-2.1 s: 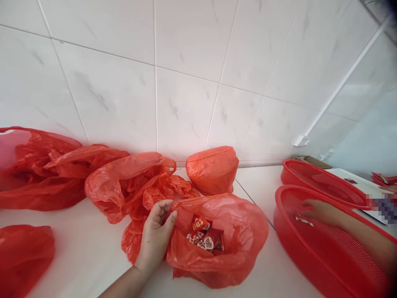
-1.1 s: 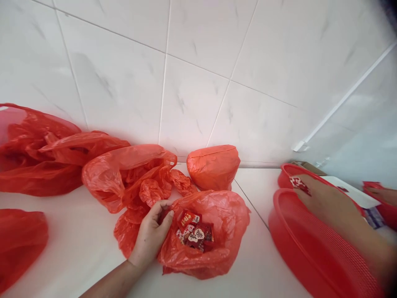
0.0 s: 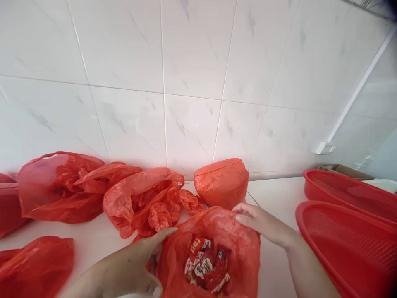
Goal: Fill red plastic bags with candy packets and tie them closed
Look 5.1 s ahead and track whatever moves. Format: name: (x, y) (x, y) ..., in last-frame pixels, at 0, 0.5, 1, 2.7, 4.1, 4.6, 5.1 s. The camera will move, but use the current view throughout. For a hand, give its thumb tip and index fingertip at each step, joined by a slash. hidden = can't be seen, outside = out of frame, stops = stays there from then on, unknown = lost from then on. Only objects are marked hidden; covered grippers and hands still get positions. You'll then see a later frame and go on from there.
red plastic bag: (210, 255) (201, 224) (198, 251) (215, 249) outside outside outside
red plastic bag: (141, 256) (141, 256) (141, 256) (141, 256) (141, 256) (152, 287) (196, 255)
right hand: (237, 214)/(236, 219) (264, 187)/(264, 183) (214, 233)/(209, 210) (226, 209)/(220, 205) (217, 217)/(214, 214) (179, 286)/(169, 292) (210, 233)/(208, 242)

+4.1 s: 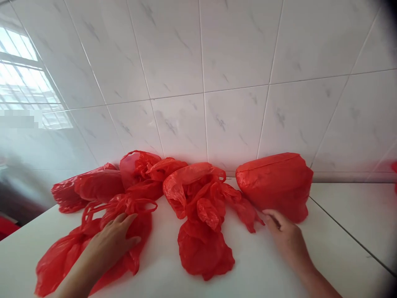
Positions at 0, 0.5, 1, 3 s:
red plastic bag: (205, 247) (206, 264) (254, 242) (284, 279)
left hand: (135, 225)/(139, 213) (211, 231)/(222, 232) (236, 252)/(230, 225) (240, 252)/(255, 245)
right hand: (266, 218)/(262, 214) (227, 271)/(218, 273) (260, 231)/(257, 240) (277, 265)/(273, 270)

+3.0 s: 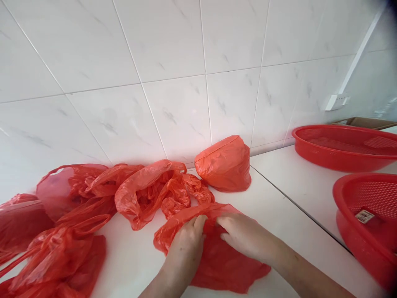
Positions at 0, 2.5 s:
left hand: (200, 237)/(212, 225) (203, 249)/(212, 254)
right hand: (229, 234)/(226, 239) (236, 230)/(228, 226)

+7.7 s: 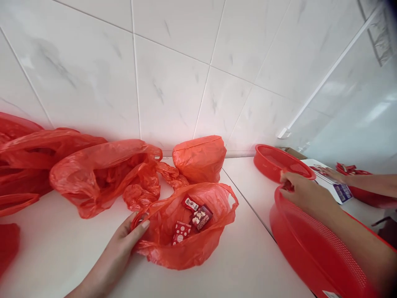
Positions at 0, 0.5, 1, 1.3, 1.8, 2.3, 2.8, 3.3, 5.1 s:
red plastic bag: (185, 227) (182, 229) (183, 227) (189, 212) (174, 233) (175, 223) (180, 218) (181, 212) hidden
red plastic bag: (172, 175) (172, 175) (172, 175) hidden hidden hidden hidden hidden (176, 183)
handful of red and maroon candy packets: (192, 219) (192, 219) (189, 211) hidden hidden hidden hidden hidden hidden
small red candy packets: (287, 182) (178, 231) hidden hidden hidden hidden hidden hidden hidden
left hand: (152, 218)/(155, 206) (150, 221)/(157, 212) (140, 199)/(138, 193) (113, 159)/(109, 154) (164, 192)/(174, 182) (170, 191)/(175, 194) (166, 182)/(164, 188) (162, 198)/(162, 202) unknown
right hand: (283, 190)/(286, 192) (223, 198)/(219, 173) unknown

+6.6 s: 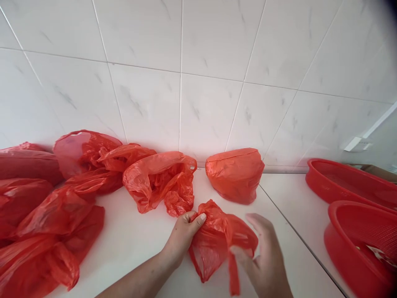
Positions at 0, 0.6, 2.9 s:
red plastic bag: (220, 236) (232, 222) (226, 260)
left hand: (207, 215)/(205, 227) (193, 221)/(190, 218) (204, 255)/(214, 248)
right hand: (237, 238)/(247, 216) (277, 213)/(274, 219) (254, 221)/(246, 219)

